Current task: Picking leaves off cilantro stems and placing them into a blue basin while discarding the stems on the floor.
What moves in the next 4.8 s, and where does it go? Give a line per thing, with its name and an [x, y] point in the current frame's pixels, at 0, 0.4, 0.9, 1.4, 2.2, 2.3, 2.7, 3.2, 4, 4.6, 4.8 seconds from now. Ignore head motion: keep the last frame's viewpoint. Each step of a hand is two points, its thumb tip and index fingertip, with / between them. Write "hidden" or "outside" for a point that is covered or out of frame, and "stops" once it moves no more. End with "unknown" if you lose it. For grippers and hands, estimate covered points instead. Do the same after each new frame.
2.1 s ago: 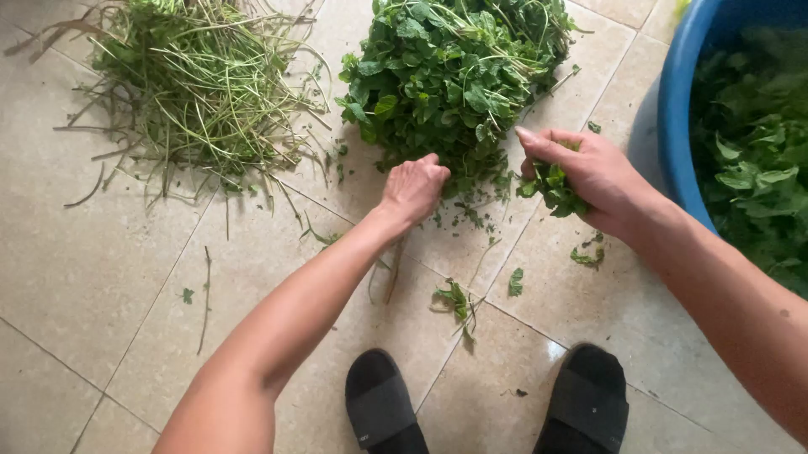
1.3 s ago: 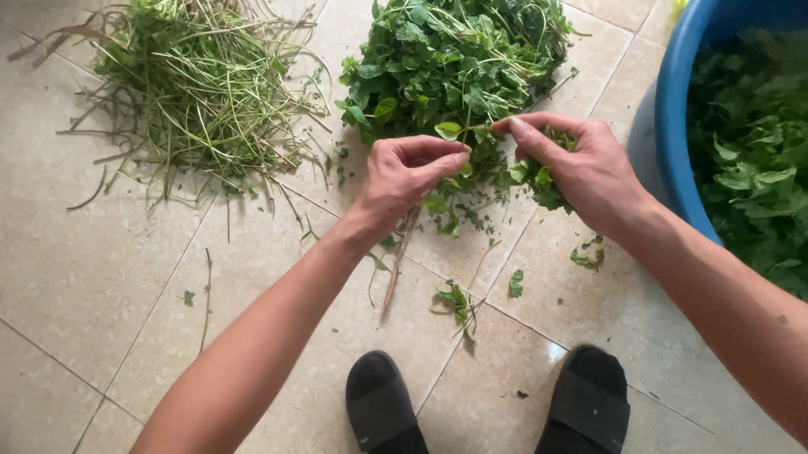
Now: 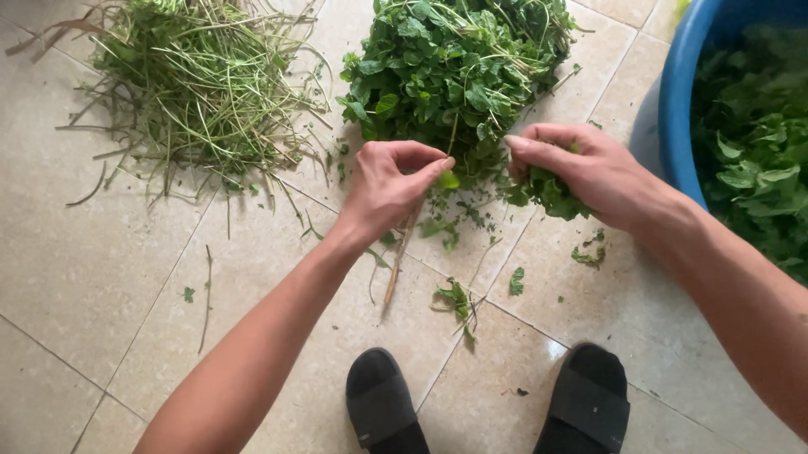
large handful of picked leaves: [547, 190] [508, 207] [525, 188] [510, 194] [519, 192] [526, 189] [551, 181] [553, 184] [529, 177] [536, 193] [540, 185]
thin herb sprig: [446, 183] [467, 179] [463, 172] [473, 176] [467, 153] [470, 155] hidden hidden hidden hidden hidden
long leafy herb sprig: hidden hidden hidden hidden hidden hidden hidden [456, 176] [466, 190] [453, 155] [441, 167]
left hand: [446, 171]/[451, 161] [471, 162]/[465, 149] [464, 153]/[453, 143] [468, 151]/[462, 142] [460, 143]/[454, 132] [477, 177]/[476, 162] [440, 200]/[449, 194] [434, 167]/[438, 167] [478, 169]/[477, 153] [450, 152]/[454, 148] [444, 132]/[437, 126]
right hand: [515, 140]/[515, 163] [474, 178]/[471, 183] [489, 147]/[489, 163] [477, 163]/[472, 175] [504, 156]/[499, 167] [510, 146]/[504, 159] [529, 128]/[531, 152] [523, 141]/[519, 150] [489, 135]/[484, 121] [499, 162]/[499, 179] [515, 141]/[512, 160]

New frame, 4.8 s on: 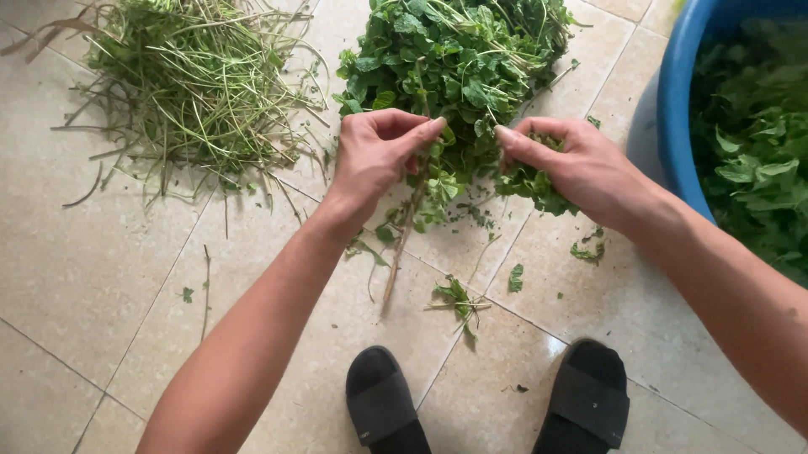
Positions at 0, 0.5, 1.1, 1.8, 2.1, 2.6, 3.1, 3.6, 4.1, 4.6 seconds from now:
large handful of picked leaves: [535, 182] [507, 208] [510, 184] [508, 190] [517, 181] [510, 197] [520, 177] [545, 165] [552, 174] [538, 180]
long leafy herb sprig: [437, 164] [427, 115] [460, 155] [466, 157] [461, 149] [448, 134] [452, 121] hidden hidden hidden
slender herb sprig: hidden hidden hidden hidden hidden hidden hidden hidden [480, 182] [446, 153]
left hand: [439, 129]/[433, 124] [403, 81]/[406, 85] [466, 132]/[459, 126] [469, 135]/[465, 138] [462, 118]/[458, 124] [437, 99]/[437, 108] [454, 130]/[452, 127] [452, 277]/[445, 275] [456, 178]/[457, 174] [438, 132]/[435, 127]
right hand: [510, 137]/[508, 157] [474, 185]/[458, 181] [473, 153]/[467, 158] [478, 154]/[467, 162] [483, 141]/[473, 147] [474, 167]/[454, 166] [491, 139]/[481, 133] [536, 120]/[518, 125] [514, 147]/[505, 137] [508, 146]/[500, 145]

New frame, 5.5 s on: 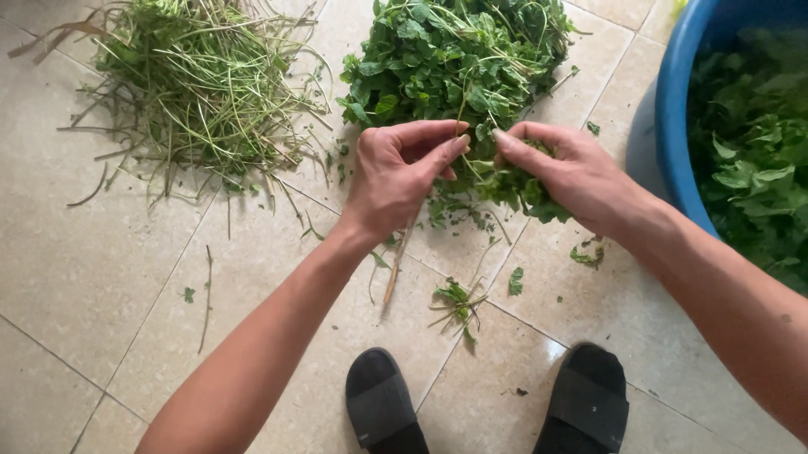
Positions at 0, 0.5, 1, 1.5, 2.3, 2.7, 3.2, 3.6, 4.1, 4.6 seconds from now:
large handful of picked leaves: [530, 188] [516, 196] [520, 211] [523, 188] [535, 178] [550, 172] [561, 178] [533, 212] [519, 215] [513, 228]
slender herb sprig: [465, 156] [466, 153] [445, 136] [467, 144] [464, 211] hidden hidden hidden hidden hidden
curved herb sprig: hidden hidden hidden hidden hidden hidden [481, 194] [483, 170] [467, 168] [461, 186]
left hand: [463, 145]/[464, 124] [464, 146]/[465, 127] [434, 112]/[430, 101] [449, 141]/[444, 125] [462, 193]/[460, 179] [463, 270]/[459, 266] [472, 215]/[481, 208] [476, 164]/[474, 147] [465, 164]/[458, 157] [461, 177]/[456, 177]
right hand: [505, 137]/[497, 154] [483, 169]/[474, 174] [482, 181]/[460, 171] [503, 150]/[495, 158] [520, 134]/[514, 146] [533, 130]/[528, 138] [536, 131]/[535, 143] [498, 173]/[490, 177] [485, 185]/[481, 180] [481, 213]/[475, 200]

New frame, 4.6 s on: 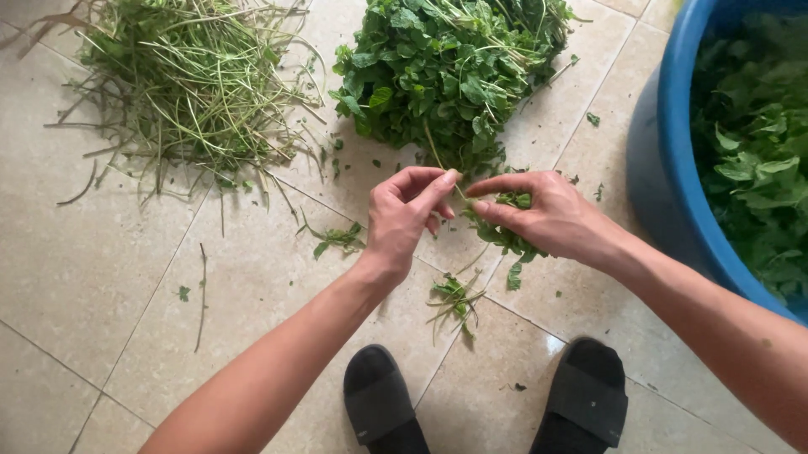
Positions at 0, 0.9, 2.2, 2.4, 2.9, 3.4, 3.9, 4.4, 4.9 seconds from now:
large handful of picked leaves: [508, 227] [500, 214] [574, 174] [575, 176] [576, 185] [585, 195] [532, 209] [503, 212] [557, 154]
curved herb sprig: [454, 184] [441, 160] hidden hidden hidden hidden hidden hidden hidden
short herb sprig: hidden hidden hidden hidden hidden [510, 181] [500, 151] [464, 183] hidden
left hand: [454, 175]/[449, 175] [444, 155]/[444, 158] [483, 226]/[495, 225] [489, 216]/[504, 209] [513, 209]/[494, 211] [496, 192]/[511, 184] [498, 148]/[494, 124] [461, 165]/[459, 163] [480, 279]/[455, 298]
right hand: [475, 212]/[469, 198] [475, 184]/[466, 195] [558, 122]/[551, 135] [557, 126]/[551, 136] [559, 139]/[548, 151] [571, 145]/[560, 158] [504, 167]/[499, 162] [469, 194]/[462, 194] [553, 109]/[532, 108]

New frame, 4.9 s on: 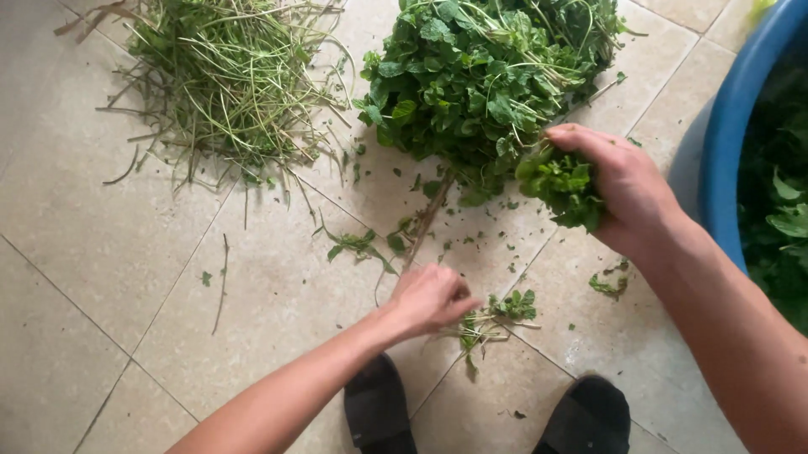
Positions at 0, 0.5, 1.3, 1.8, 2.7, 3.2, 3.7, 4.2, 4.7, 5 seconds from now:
large handful of picked leaves: [559, 184] [589, 181] [572, 213] [537, 221] [525, 216] [781, 134] hidden hidden hidden hidden
branched herb sprig: hidden [460, 168] [454, 155] [438, 159] [464, 222] [460, 220] [459, 182] [475, 182] [479, 218] [481, 187]
small handful of picked leaves: hidden hidden hidden hidden hidden hidden hidden hidden [547, 132] [507, 171]
left hand: [477, 297]/[451, 313] [445, 164]/[443, 181] [453, 155]/[454, 140] [442, 153]/[436, 147] [470, 215]/[476, 205] [468, 214]/[465, 211] [453, 155]/[456, 167] [475, 168]/[471, 146] [467, 195]/[477, 198] [477, 170]/[474, 161]
right hand: [557, 139]/[539, 135] [570, 137]/[573, 140] [541, 187]/[527, 162] [502, 191]/[493, 173] [494, 182]/[498, 177] [740, 121]/[739, 139] outside [488, 186]/[479, 180] [537, 141]/[525, 134] [494, 179]/[481, 188]

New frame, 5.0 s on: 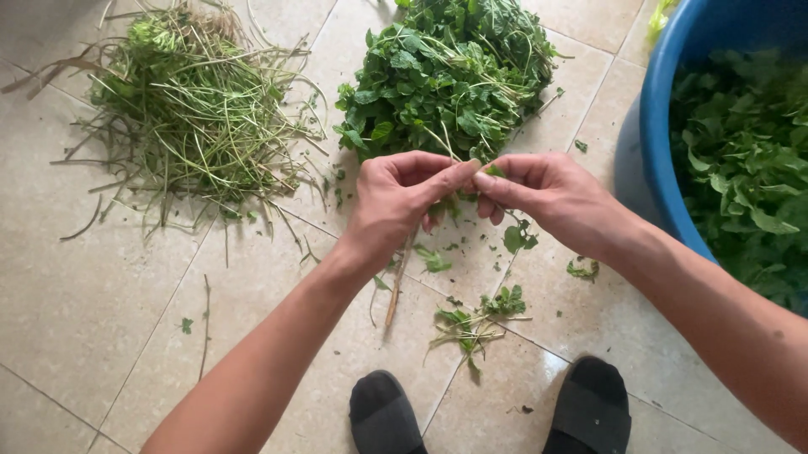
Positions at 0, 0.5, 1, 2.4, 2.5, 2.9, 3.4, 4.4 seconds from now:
branched herb sprig: [472, 189] [460, 171] [455, 174] [449, 157] [451, 152] [457, 161] [448, 158] [473, 214]
small handful of picked leaves: [494, 172] [494, 175] [480, 180] [488, 184] [489, 179] [483, 196] [480, 189] [506, 209]
left hand: [469, 172]/[462, 166] [456, 165]/[452, 158] [446, 154]/[442, 154] [436, 148]/[438, 144] [438, 148]/[438, 146] [453, 149]/[450, 145] [447, 147]/[443, 140] [478, 231]/[484, 229]
right hand: [484, 180]/[471, 191] [486, 182]/[470, 201] [471, 186]/[461, 208] [488, 165]/[467, 177] [480, 168]/[458, 172] [440, 210]/[439, 204] [451, 193]/[438, 201] [501, 185]/[488, 194]

